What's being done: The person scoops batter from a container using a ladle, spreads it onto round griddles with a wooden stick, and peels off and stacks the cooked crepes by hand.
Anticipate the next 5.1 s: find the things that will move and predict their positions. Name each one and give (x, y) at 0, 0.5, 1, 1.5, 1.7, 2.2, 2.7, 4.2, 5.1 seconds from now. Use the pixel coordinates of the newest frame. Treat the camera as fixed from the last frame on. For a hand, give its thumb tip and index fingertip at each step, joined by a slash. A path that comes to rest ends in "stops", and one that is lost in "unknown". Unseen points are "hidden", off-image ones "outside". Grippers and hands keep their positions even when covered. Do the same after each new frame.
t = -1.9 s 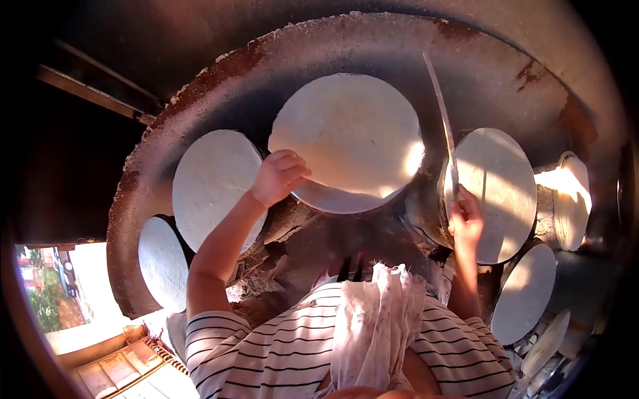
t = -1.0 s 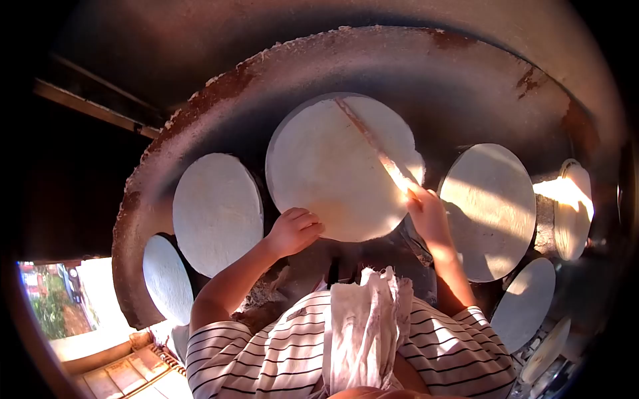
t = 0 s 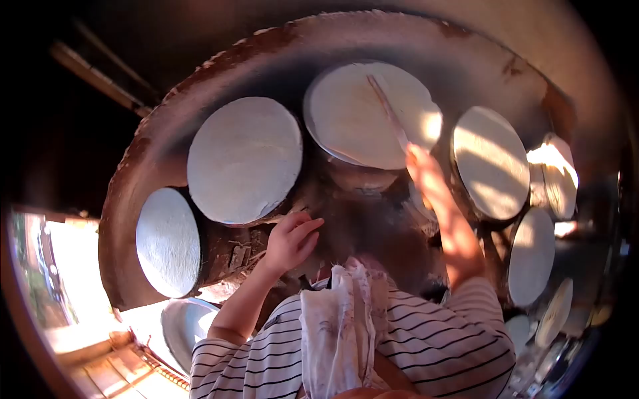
long flat wooden stick: (393, 122) (278, 175) (322, 116) (277, 74) (280, 72) (292, 83) (293, 90) (277, 120) (201, 167)
left hand: (318, 236)/(324, 223) (246, 297)/(240, 287) (207, 249)/(201, 238) (204, 200)/(189, 199) (197, 199)/(189, 202) (186, 187)/(184, 179) (181, 197)/(181, 195) (158, 195)/(161, 196) (171, 205)/(172, 207)
right hand: (408, 158)/(408, 150) (338, 206)/(331, 189) (362, 132)/(357, 119) (322, 101)/(318, 92) (329, 104)/(323, 95) (338, 116)/(334, 108) (336, 118)/(331, 110) (329, 153)/(325, 143) (230, 201)/(218, 178)

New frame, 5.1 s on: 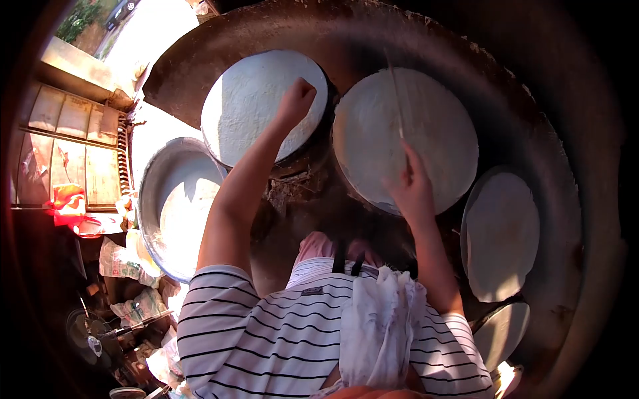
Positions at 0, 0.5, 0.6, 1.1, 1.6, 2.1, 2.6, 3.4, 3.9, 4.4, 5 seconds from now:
long flat wooden stick: (399, 120) (353, 77) (359, 74) (385, 67) (400, 72) (409, 73) (418, 82) (393, 88) (427, 118) (403, 117) (478, 201)
thin round crepe: (405, 140) (410, 140) (410, 141) (414, 141) (417, 140) (419, 140) (420, 140) (414, 139) stops
left hand: (314, 92)/(311, 92) (313, 85)/(311, 86) (316, 84)/(314, 85) (324, 81)/(324, 80) (339, 90)/(341, 89) (331, 91)/(331, 93) (279, 154)/(278, 152) (267, 204)/(290, 206) (269, 309)/(275, 302) (217, 231)/(247, 226) (341, 251)/(360, 235)
right hand: (385, 178)/(400, 150) (335, 141)/(346, 130) (340, 138)/(349, 131) (358, 127)/(363, 130) (372, 126)/(378, 128) (376, 130)/(383, 132) (381, 132)/(391, 136) (365, 138)/(374, 137) (395, 200)/(400, 196) (379, 213)/(383, 210) (440, 279)/(457, 264)

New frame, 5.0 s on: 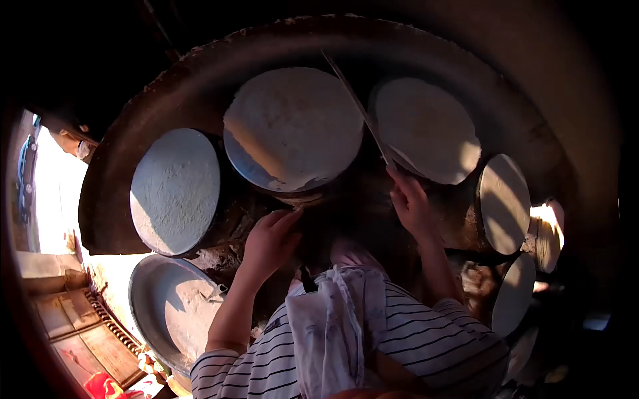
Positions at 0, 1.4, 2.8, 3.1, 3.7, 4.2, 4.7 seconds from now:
long flat wooden stick: (363, 115) (561, 202) hidden (496, 157) (391, 58) (380, 40) (445, 82)
thin round crepe: (427, 130) (511, 151) (549, 237) stops
thin round crepe: (296, 128) (296, 128) (296, 128) (296, 128) (293, 129) (304, 100) (370, 91)
left hand: (298, 237)/(300, 213) (569, 158)/(571, 150) (505, 188)/(514, 186) (367, 178)/(368, 170) (229, 133)/(220, 126) (258, 94)/(236, 68) (397, 73)/(416, 25)
right hand: (394, 192)/(392, 168) (532, 220)/(532, 217) (537, 242)/(536, 247) (473, 205)/(477, 210) (397, 114)/(405, 115) (388, 90)/(392, 92) (419, 117)/(424, 124)

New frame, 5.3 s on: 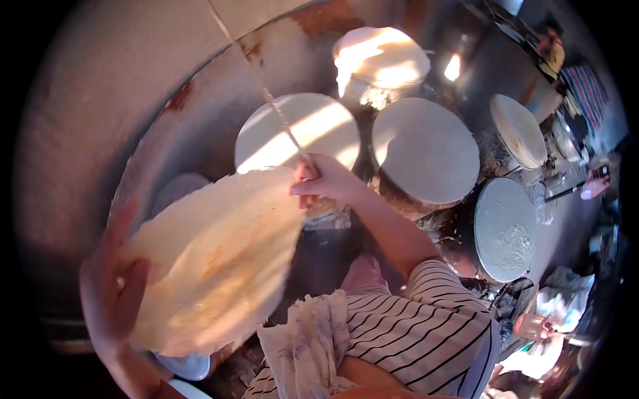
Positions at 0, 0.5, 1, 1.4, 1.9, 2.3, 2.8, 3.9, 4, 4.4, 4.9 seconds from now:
long flat wooden stick: (272, 102) (468, 3) (430, 39) (425, 35) (408, 48) (322, 92) (227, 348) outside outside outside outside
thin round crepe: (215, 261) (389, 21) (381, 62) (381, 62) (375, 61) stops
left hand: (135, 263)/(130, 199) (371, 6)/(377, 2) (349, 63)/(353, 58) (367, 60)/(366, 57) (367, 87)/(363, 84) (341, 191)/(334, 183) outside outside outside unknown
right hand: (294, 188)/(306, 177) (456, 22)/(458, 19) (427, 70)/(420, 63) (436, 68)/(430, 65) (426, 82)/(422, 86) (381, 132)/(376, 136) (281, 345)/(284, 347) outside outside outside outside

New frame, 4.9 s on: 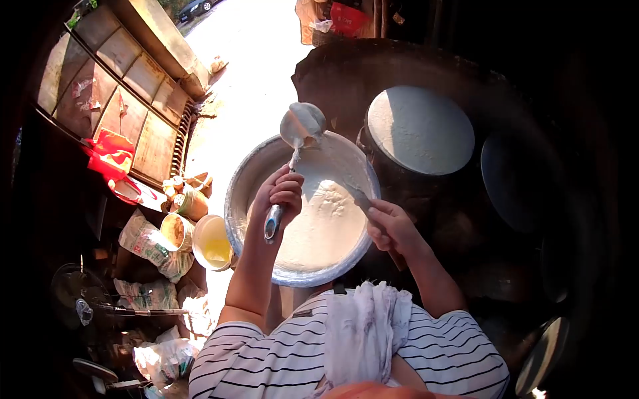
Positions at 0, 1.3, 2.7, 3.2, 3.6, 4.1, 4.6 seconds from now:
long flat wooden stick: (357, 197) (552, 312) (552, 355) (560, 323) (574, 288) (569, 292) (576, 281)
metal ladle: (294, 162) (580, 292) (583, 269) (582, 268) (581, 263) (579, 247) (580, 233)
left hand: (286, 165)/(278, 182) (578, 289)/(577, 292) (583, 265)/(582, 264) (582, 265)/(580, 264) (580, 263)/(579, 265) (573, 251)/(576, 245) (570, 237)/(577, 231)
right hand: (371, 210)/(359, 207) (537, 316)/(542, 317) (543, 355)/(541, 355) (547, 332)/(550, 331) (562, 293)/(564, 292) (551, 303)/(558, 299) (564, 294)/(567, 288)

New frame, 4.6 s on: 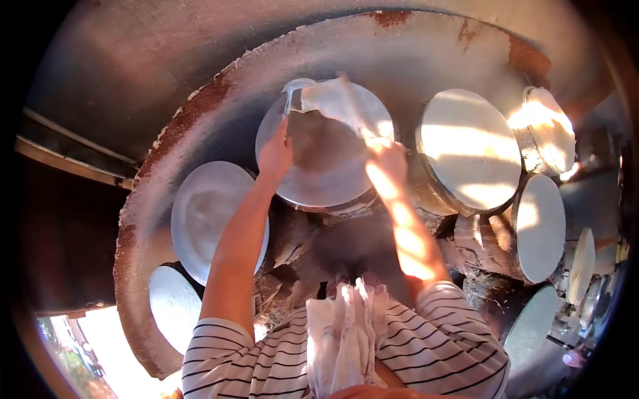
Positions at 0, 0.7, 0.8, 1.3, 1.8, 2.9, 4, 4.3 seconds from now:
long flat wooden stick: (363, 122) (346, 112) (329, 111) (336, 110) (304, 126) (366, 144) (306, 238) (368, 199)
metal ladle: (288, 110) (269, 153) (275, 150) (294, 159) (281, 193) (319, 221) (179, 305) (205, 289)
left hand: (287, 140)/(282, 119) (263, 166)/(265, 179) (268, 163)/(273, 183) (304, 180)/(291, 162) (301, 200)/(276, 195) (346, 240)/(319, 229) (215, 332)/(187, 304) (238, 321)/(211, 290)
right hand: (376, 155)/(369, 143) (371, 140)/(361, 132) (356, 134)/(347, 129) (371, 108)/(358, 104) (346, 122)/(331, 121) (411, 131)/(398, 132) (311, 251)/(310, 237) (373, 216)/(370, 203)

